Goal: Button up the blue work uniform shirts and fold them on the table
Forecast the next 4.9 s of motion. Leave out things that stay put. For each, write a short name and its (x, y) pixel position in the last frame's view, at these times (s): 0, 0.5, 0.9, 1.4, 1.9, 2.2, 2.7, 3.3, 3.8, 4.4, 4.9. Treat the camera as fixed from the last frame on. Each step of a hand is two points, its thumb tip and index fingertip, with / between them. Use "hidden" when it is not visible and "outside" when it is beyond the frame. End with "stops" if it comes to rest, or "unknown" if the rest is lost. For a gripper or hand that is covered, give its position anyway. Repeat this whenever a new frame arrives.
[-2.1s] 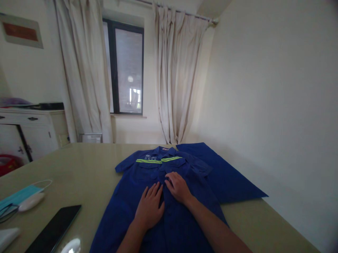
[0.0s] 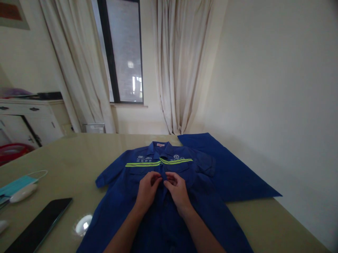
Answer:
blue work shirt with reflective stripe: (163, 200) (162, 199) (163, 200) (162, 201) (162, 201) (163, 203) (163, 209) (163, 205) (164, 219) (166, 222) (165, 217)
left hand: (160, 178)/(161, 177) (161, 181)/(163, 176) (160, 180)/(163, 178) (158, 181)/(162, 180) (162, 179)/(162, 178) (161, 180)/(164, 179) (161, 180)/(164, 179) (158, 178)/(161, 178) (159, 195)/(162, 181) (159, 195)/(160, 191) (162, 185)/(164, 184)
right hand: (165, 180)/(165, 174) (165, 180)/(162, 178) (165, 179)/(162, 178) (165, 179)/(161, 179) (165, 180)/(164, 180) (165, 179)/(164, 180) (164, 178)/(164, 180) (168, 179)/(164, 175) (167, 191)/(167, 187) (173, 184)/(172, 188) (169, 182)/(168, 184)

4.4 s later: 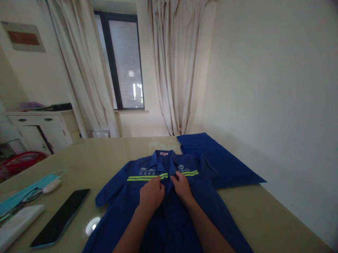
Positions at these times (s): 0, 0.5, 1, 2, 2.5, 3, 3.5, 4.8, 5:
blue work shirt with reflective stripe: (167, 207) (166, 201) (165, 201) (165, 200) (165, 199) (164, 199) (164, 200) (165, 192) (165, 192)
left hand: (161, 185)/(162, 183) (163, 177)/(164, 177) (163, 177)/(166, 178) (165, 174)/(166, 174) (164, 174)/(165, 175) (163, 176)/(165, 174) (165, 174)/(165, 175) (164, 175)/(163, 171) (165, 174)/(163, 171)
right hand: (172, 176)/(172, 179) (168, 174)/(168, 176) (167, 175)/(165, 176) stops

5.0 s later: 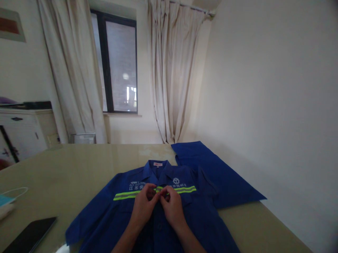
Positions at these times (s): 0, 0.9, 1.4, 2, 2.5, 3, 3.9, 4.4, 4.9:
blue work shirt with reflective stripe: (158, 216) (157, 217) (157, 219) (156, 216) (158, 215) (157, 215) (153, 213) (151, 210) (149, 209)
left hand: (158, 192)/(156, 188) (155, 199)/(157, 191) (153, 194)/(157, 198) (112, 192)/(119, 186) (131, 192)/(124, 194) (124, 210)/(131, 206) (118, 187)/(111, 181) (118, 181)/(113, 173) (110, 180)/(110, 173)
right hand: (161, 196)/(159, 197) (160, 196)/(160, 195) (161, 197)/(157, 195) (158, 199)/(154, 196) (159, 200)/(155, 196) (159, 200)/(155, 197) (158, 200)/(154, 196) (155, 195)/(154, 187) (154, 189)/(154, 182)

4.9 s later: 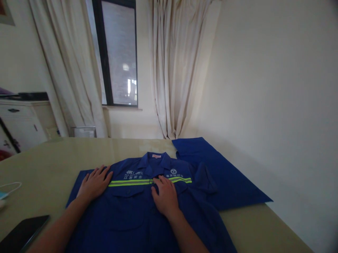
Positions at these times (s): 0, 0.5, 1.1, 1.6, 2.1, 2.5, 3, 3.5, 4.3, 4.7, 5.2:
blue work shirt with reflective stripe: (148, 206) (150, 210) (152, 217) (154, 214) (154, 214) (153, 216) (152, 213) (152, 205) stops
left hand: (108, 175)/(109, 168) (136, 189)/(140, 178) (149, 191)/(148, 180) (151, 190)/(148, 180) (150, 190)/(148, 180) (151, 190)/(148, 180) (149, 189)/(147, 180) (96, 183)/(85, 182) (127, 180)/(128, 170) (127, 194)/(126, 181) (137, 195)/(135, 181)
right hand: (153, 187)/(153, 179) (153, 183)/(153, 175) (168, 174)/(166, 173) (207, 172)/(214, 174) (204, 159)/(205, 158) (179, 179)/(177, 174) (158, 185)/(164, 172) (159, 189)/(162, 179) stops

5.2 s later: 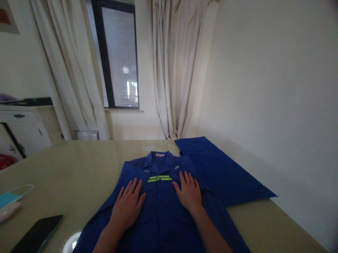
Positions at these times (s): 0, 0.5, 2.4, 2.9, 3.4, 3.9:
blue work shirt with reflective stripe: (160, 204) (160, 204) hidden (163, 203) (156, 193) (164, 240)

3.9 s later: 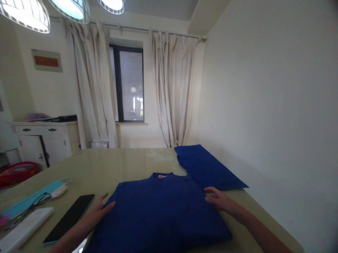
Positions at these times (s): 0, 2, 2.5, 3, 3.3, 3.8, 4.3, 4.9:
blue work shirt with reflective stripe: (161, 213) (169, 209) (208, 191) (207, 170) stops
left hand: (115, 200)/(109, 195) (138, 193)/(140, 196) unknown
right hand: (206, 199)/(203, 193) (197, 193)/(201, 192) (211, 155)/(212, 153) (169, 177)/(168, 175) (171, 182)/(169, 180) (171, 187)/(169, 183) (191, 180)/(194, 177) (197, 170)/(195, 172)

